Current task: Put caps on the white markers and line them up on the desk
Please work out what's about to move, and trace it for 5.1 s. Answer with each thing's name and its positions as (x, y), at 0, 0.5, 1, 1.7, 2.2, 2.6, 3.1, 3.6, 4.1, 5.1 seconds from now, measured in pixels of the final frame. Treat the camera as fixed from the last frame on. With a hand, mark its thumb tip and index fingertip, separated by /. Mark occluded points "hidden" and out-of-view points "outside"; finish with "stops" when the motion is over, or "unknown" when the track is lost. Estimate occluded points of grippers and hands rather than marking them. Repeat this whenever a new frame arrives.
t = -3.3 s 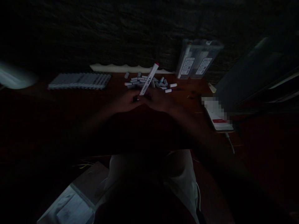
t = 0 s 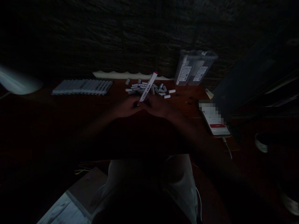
white marker with red-ended cap: (149, 87) (149, 87) (148, 86) (148, 93) (153, 94) (153, 92) (152, 95) stops
left hand: (144, 107)/(146, 105) (144, 107)/(146, 105) (144, 106)/(147, 104) (145, 108)/(144, 106) (143, 104)/(145, 101) (145, 103)/(147, 100) (145, 105)/(144, 105) (145, 104)/(147, 100) (145, 105)/(143, 111) (145, 104)/(144, 106)
right hand: (140, 103)/(139, 102) (140, 104)/(140, 101) (139, 104)/(140, 102) (141, 96)/(142, 101) (143, 89)/(144, 95) (148, 83)/(148, 97) (150, 87)/(150, 96) stops

